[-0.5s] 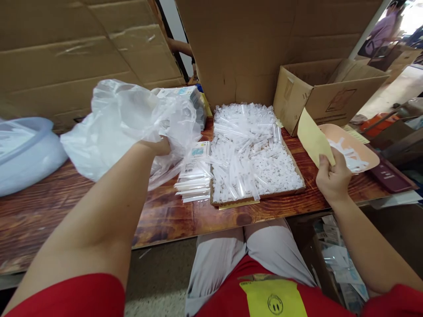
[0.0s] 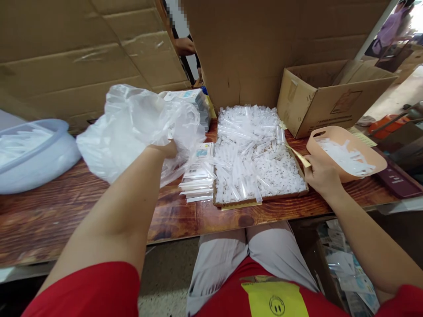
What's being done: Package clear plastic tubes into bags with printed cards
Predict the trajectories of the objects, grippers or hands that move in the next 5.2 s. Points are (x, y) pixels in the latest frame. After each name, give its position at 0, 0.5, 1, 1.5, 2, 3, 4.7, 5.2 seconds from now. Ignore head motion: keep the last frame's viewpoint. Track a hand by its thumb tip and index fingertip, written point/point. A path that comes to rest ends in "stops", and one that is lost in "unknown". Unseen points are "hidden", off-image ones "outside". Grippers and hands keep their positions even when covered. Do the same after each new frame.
yellow sticker sheet: (299, 157) (297, 154) (290, 159) stops
large white plastic bag: hidden hidden (141, 135) (144, 138) (144, 138) (149, 129) (144, 139) (144, 139)
small bunch of clear plastic tubes: hidden hidden hidden hidden (273, 148) (267, 148) (235, 160) (208, 178)
right hand: (307, 162)/(303, 156) (312, 171)/(305, 165) (269, 183)/(262, 180) (278, 153)/(276, 154) (275, 152)/(271, 150) (267, 154)/(262, 149) (227, 165)/(233, 160) (213, 184)/(209, 174)

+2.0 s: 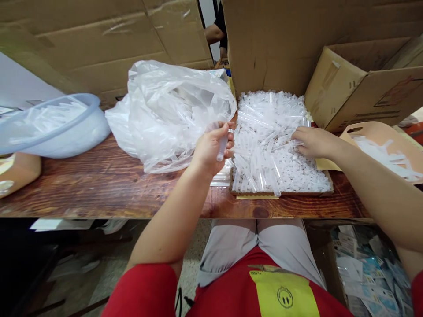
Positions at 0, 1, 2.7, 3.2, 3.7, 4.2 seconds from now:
clear bag with printed card: (218, 148) (218, 148) hidden (219, 149) (227, 155) (236, 158)
small bunch of clear plastic tubes: (297, 141) (296, 139) (259, 148) (233, 164) (234, 171) (242, 171)
left hand: (229, 125)/(229, 124) (194, 122)/(186, 108) unknown
right hand: (298, 146)/(293, 143) (294, 146)/(291, 140) (250, 153)/(256, 148) (237, 171)/(235, 160) (237, 179)/(230, 149) (235, 176)/(238, 154)

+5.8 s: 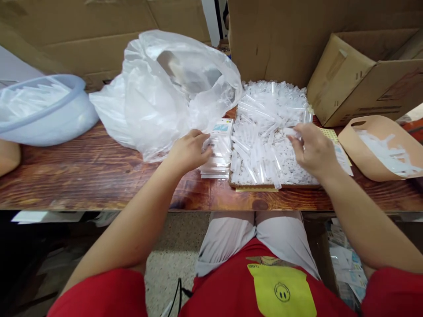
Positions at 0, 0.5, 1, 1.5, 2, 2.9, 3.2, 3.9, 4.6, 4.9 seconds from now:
clear bag with printed card: (219, 139) (219, 138) (215, 136) (211, 138) (208, 145) (214, 144) (193, 147) (200, 150) (190, 154) (212, 160)
small bunch of clear plastic tubes: (291, 133) (271, 155) (278, 135) (214, 141) (215, 155) (222, 168) (216, 173) (218, 169) (205, 177) (218, 185)
left hand: (209, 148)/(210, 137) (209, 154)/(210, 143) (201, 150)/(198, 143) (202, 146)/(194, 141) (203, 155)/(194, 144) (212, 159)/(202, 139) (207, 174)/(190, 147) (203, 169)/(196, 147) (199, 162)/(192, 161) (213, 163)/(210, 162)
right hand: (290, 136)/(287, 130) (271, 160)/(265, 151) (284, 144)/(277, 134) (227, 144)/(209, 141) (236, 167)/(214, 163) (247, 184)/(229, 177) (240, 191)/(220, 182) (238, 178)/(220, 171) (234, 189)/(211, 184) (243, 208)/(223, 199)

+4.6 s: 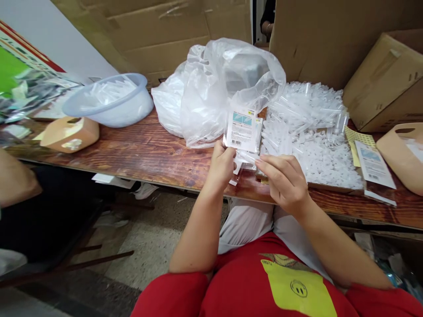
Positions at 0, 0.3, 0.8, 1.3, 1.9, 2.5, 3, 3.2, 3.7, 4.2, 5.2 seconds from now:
clear bag with printed card: (243, 135) (259, 142) (298, 137) (404, 161) (395, 153) (388, 155) stops
clear bag with printed card: (235, 172) (235, 172) (235, 172) (235, 172) (237, 154) (234, 147) (234, 152) (234, 150) (230, 150) (236, 153) (260, 160)
small bunch of clear plastic tubes: (247, 158) (260, 164) (288, 161) (356, 179) hidden hidden hidden hidden hidden hidden hidden
small bunch of clear plastic tubes: hidden hidden hidden hidden hidden (341, 118) (314, 137) (301, 139) (301, 146) (313, 136) (261, 165)
left hand: (235, 149)/(230, 147) (251, 149)/(247, 149) (281, 150)/(280, 158) (345, 170)/(345, 184) (236, 157)/(235, 147) (233, 165)/(233, 142) (236, 169)/(229, 148) (235, 167)/(226, 149) (228, 160)/(219, 152) (234, 161)/(227, 144) (261, 172)/(250, 143)
right hand: (268, 173)/(254, 163) (277, 189)/(266, 175) (298, 179)/(308, 126) (351, 168)/(359, 162) (378, 145)/(376, 144) (343, 116)/(349, 109) (312, 142)/(314, 138) (304, 146)/(296, 142) (301, 151)/(298, 141) (313, 158)/(304, 159) (285, 186)/(281, 140)

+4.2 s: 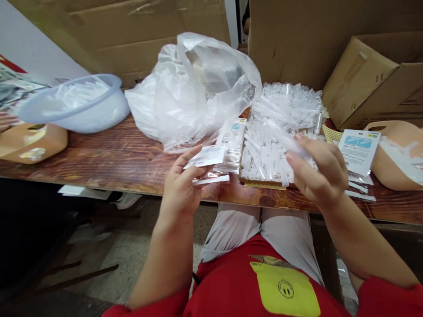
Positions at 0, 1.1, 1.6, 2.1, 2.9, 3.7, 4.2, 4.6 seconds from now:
clear bag with printed card: (208, 160) (229, 166) (249, 181) (376, 125) (352, 141) stops
clear bag with printed card: (231, 139) (231, 139) (231, 139) (231, 139) (231, 139) (231, 137) (228, 148) (228, 148)
small bunch of clear plastic tubes: (286, 140) (235, 172) hidden hidden hidden hidden hidden hidden
small bunch of clear plastic tubes: hidden hidden hidden hidden hidden (310, 107) (298, 141) (283, 178)
left hand: (208, 168)/(202, 150) (231, 180)/(224, 149) (256, 194)/(248, 162) (227, 174)/(214, 147) (218, 158)/(214, 150) (223, 156)/(226, 148) (219, 158)/(215, 154) (225, 164)/(216, 154)
right hand: (287, 162)/(277, 163) (254, 194)/(240, 149) (249, 188)/(244, 163) (378, 136)/(375, 127) (356, 141)/(353, 131) (310, 108)/(309, 106) (299, 154)/(295, 145) (281, 180)/(279, 171)

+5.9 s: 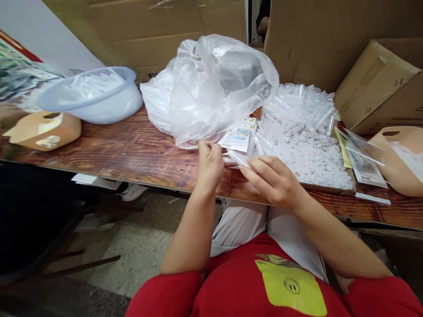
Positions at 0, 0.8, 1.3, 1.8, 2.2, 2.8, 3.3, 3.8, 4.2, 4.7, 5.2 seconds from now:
clear bag with printed card: (237, 140) (238, 136) (296, 141) outside (392, 175) (358, 163) (344, 166) stops
clear bag with printed card: hidden hidden (240, 139) (240, 139) (240, 139) (240, 139) (242, 141) (240, 138) (223, 136) (242, 139) (244, 141)
small bunch of clear plastic tubes: (239, 159) (248, 157) (298, 166) (366, 192) hidden hidden hidden hidden hidden hidden hidden
small bunch of clear plastic tubes: hidden hidden hidden hidden hidden hidden (290, 130) (300, 149) (300, 159) (300, 152) (251, 158)
left hand: (219, 146)/(212, 147) (235, 151)/(220, 144) (289, 164)/(280, 146) (341, 186)/(352, 180) (349, 198)/(349, 192) (288, 168)/(286, 166) (235, 156)/(234, 144) (231, 155)/(229, 152) (221, 146)/(220, 145) (229, 149)/(239, 139) (234, 151)/(239, 134)
right hand: (249, 180)/(242, 171) (263, 174)/(253, 171) (306, 201)/(297, 187) (385, 208)/(384, 166) (350, 203)/(350, 184) (346, 180)/(340, 173) (301, 137)/(291, 137) (306, 156)/(299, 152) (300, 166)/(298, 154) (304, 158)/(300, 150) (264, 178)/(255, 174)

